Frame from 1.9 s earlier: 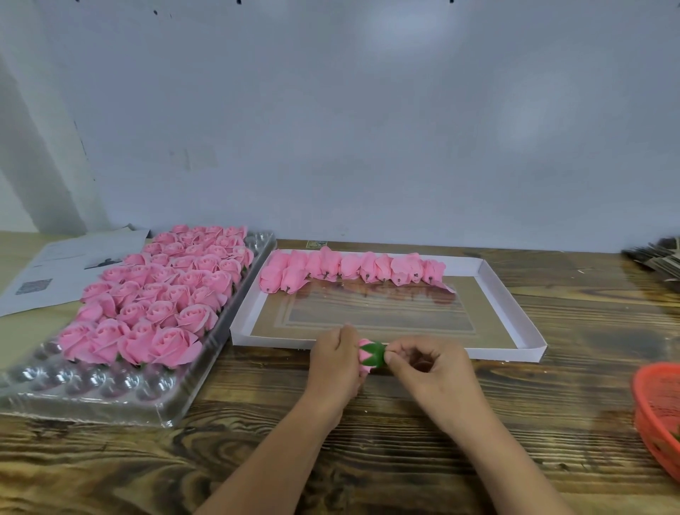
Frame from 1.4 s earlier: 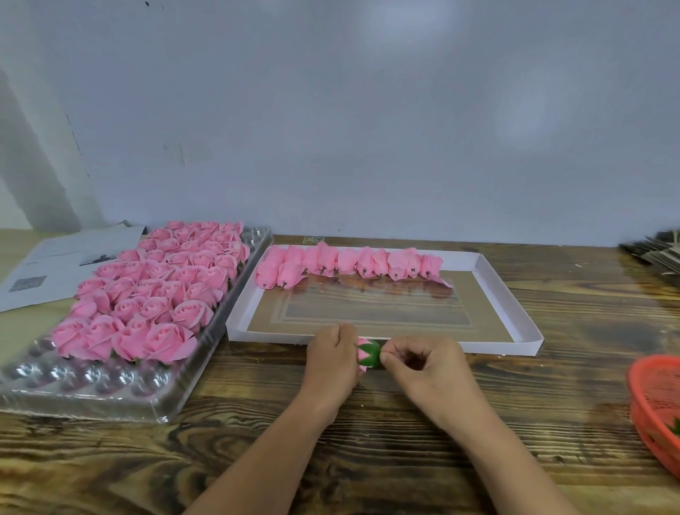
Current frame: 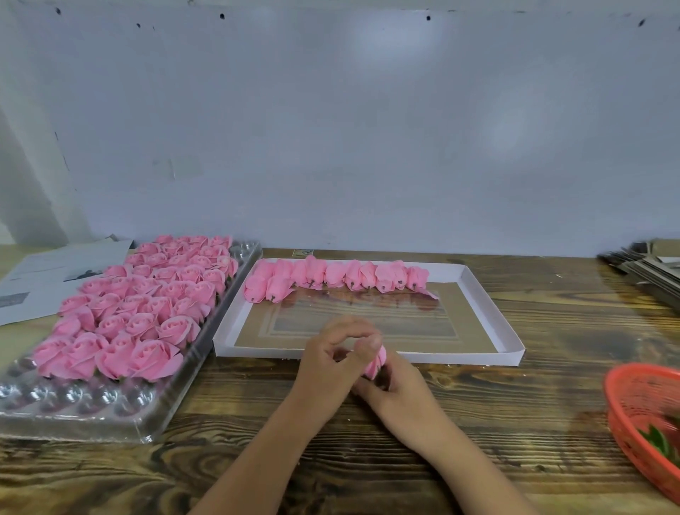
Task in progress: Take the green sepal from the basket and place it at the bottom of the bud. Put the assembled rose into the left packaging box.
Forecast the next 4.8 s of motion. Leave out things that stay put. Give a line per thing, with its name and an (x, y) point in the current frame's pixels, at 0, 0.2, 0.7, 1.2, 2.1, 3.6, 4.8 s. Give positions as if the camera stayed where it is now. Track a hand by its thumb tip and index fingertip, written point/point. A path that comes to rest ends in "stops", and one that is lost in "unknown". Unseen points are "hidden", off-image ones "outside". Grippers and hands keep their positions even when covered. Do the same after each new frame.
pink rose: (373, 359) (358, 358) (369, 350) (359, 360) (362, 356) (314, 352) (57, 378)
left hand: (381, 336)/(386, 329) (387, 353)/(397, 346) (398, 362)/(387, 320) (393, 366)/(398, 352) (393, 367)/(390, 351) (325, 383)/(320, 353) (64, 403)/(47, 375)
right hand: (349, 376)/(343, 356) (350, 379)/(340, 359) (351, 365)/(339, 358) (341, 378)/(332, 370) (346, 378)/(331, 365) (345, 390)/(350, 342) (356, 383)/(352, 345)

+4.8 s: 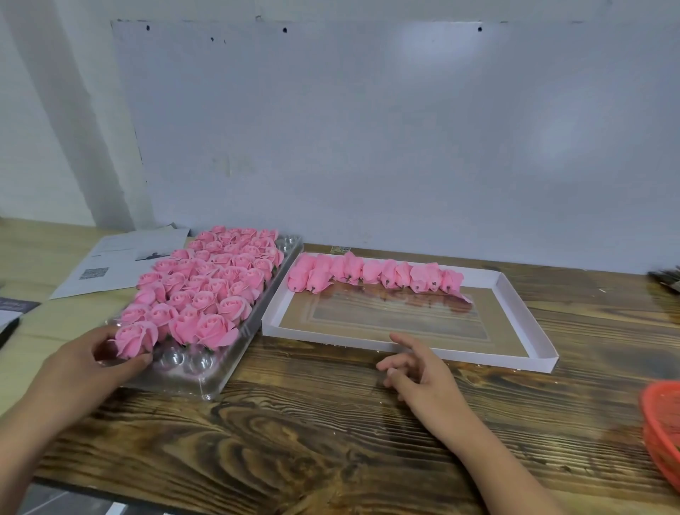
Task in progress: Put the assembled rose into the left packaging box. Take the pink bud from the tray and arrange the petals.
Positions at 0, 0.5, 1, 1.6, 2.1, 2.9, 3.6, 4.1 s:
left hand: (142, 360)/(128, 336) (141, 355)/(129, 336) (147, 359)/(137, 322) (146, 356)/(136, 323) (149, 361)/(135, 337) (276, 354)/(278, 356) (367, 340)/(372, 341) (362, 339)/(371, 338)
right hand: (389, 370)/(387, 335) (389, 370)/(386, 337) (388, 370)/(386, 337) (388, 370)/(386, 336) (388, 371)/(385, 336) (389, 369)/(384, 337) (412, 351)/(402, 339) (448, 315)/(446, 327)

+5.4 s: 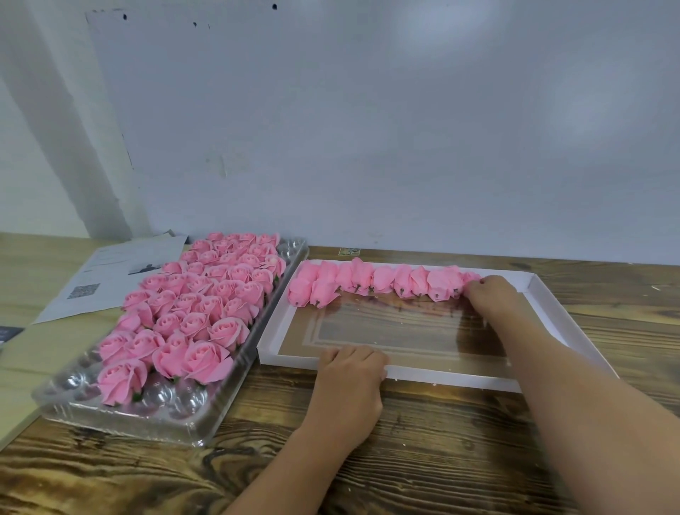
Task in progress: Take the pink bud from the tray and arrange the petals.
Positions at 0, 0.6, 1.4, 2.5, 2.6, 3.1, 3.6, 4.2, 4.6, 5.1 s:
pink rose: (470, 282) (469, 284) (486, 291) (417, 351) (415, 352) (407, 358) (397, 373) (406, 384) (409, 384) (406, 352)
left hand: (380, 365)/(390, 358) (382, 364)/(390, 355) (381, 363)/(390, 353) (417, 361)/(415, 341) (420, 367)/(412, 341) (410, 359)/(423, 352) (415, 374)/(405, 340) (419, 380)/(411, 347) (420, 374)/(419, 358) (433, 377)/(416, 335)
right hand: (479, 282)/(478, 293) (471, 293)/(474, 293) (488, 286)/(492, 308) (406, 361)/(391, 343) (403, 363)/(392, 342) (399, 362)/(384, 342) (400, 380)/(374, 360) (402, 397)/(377, 353) (397, 398)/(393, 331) (417, 362)/(406, 343)

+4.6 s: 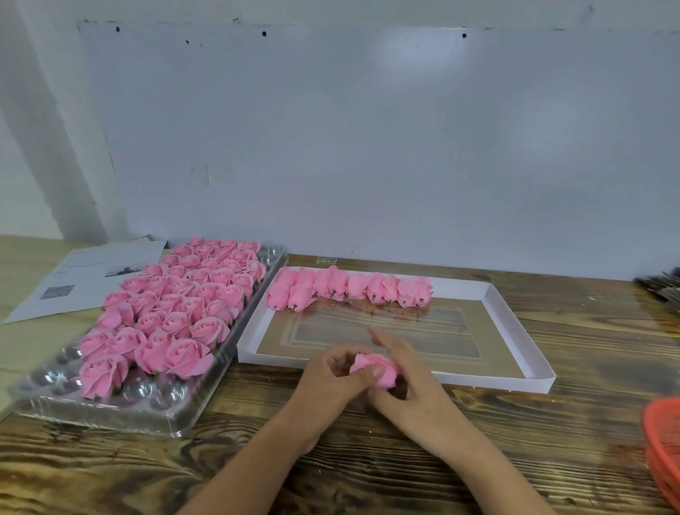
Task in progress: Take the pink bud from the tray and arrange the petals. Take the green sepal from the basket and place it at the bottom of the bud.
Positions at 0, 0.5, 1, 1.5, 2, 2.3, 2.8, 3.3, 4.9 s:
pink rose: (374, 371) (372, 344) (344, 366) (335, 365) (334, 374) (338, 374) (360, 373) (362, 376) hidden
left hand: (385, 365)/(385, 352) (394, 365)/(383, 332) (387, 366)/(384, 370) (355, 331)/(375, 345) (355, 330)/(373, 354) (340, 331)/(370, 342) (357, 349)/(357, 369) (358, 349)/(362, 366) unknown
right hand: (365, 387)/(362, 327) (382, 354)/(374, 340) (354, 379)/(333, 370) (333, 392)/(339, 362) (338, 388)/(331, 384) (328, 399)/(334, 363) (363, 369)/(347, 369) (361, 364)/(345, 366) unknown

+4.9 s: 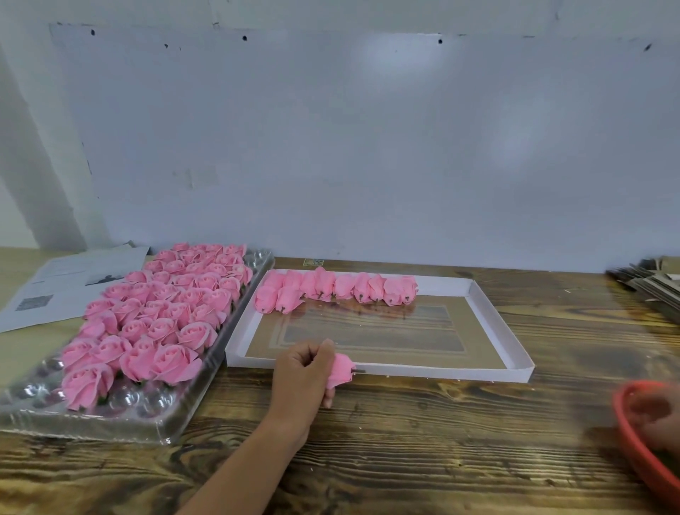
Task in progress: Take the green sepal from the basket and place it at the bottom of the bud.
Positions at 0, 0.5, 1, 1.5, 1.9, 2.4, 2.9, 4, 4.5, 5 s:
green sepal: hidden hidden hidden hidden (415, 366) (355, 374) (357, 369) (349, 373) (364, 372) (368, 377)

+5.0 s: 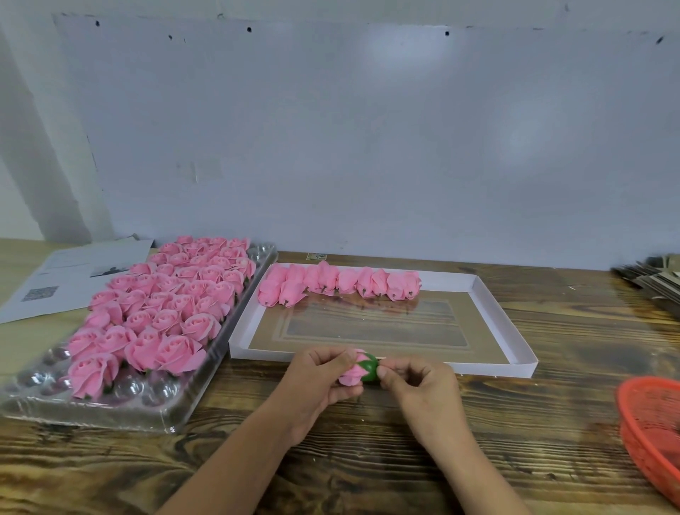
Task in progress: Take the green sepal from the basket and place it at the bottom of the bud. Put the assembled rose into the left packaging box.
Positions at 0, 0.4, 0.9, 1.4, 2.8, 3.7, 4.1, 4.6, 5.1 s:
pink rose: (354, 368) (358, 359) (369, 356) (353, 374) (351, 375) (372, 354) (361, 360) (332, 357) (133, 365)
left hand: (356, 354)/(368, 358) (370, 361)/(366, 332) (372, 374)/(364, 332) (369, 355)/(381, 356) (378, 360)/(382, 344) (376, 372)/(372, 337) (379, 382)/(379, 355) (349, 379)/(347, 358) (123, 402)/(117, 366)
right hand: (378, 373)/(374, 365) (364, 386)/(359, 359) (364, 378)/(359, 356) (345, 388)/(338, 369) (347, 393)/(341, 382) (359, 371)/(362, 368) (355, 382)/(359, 359) (352, 387)/(367, 350) (377, 375)/(382, 342)

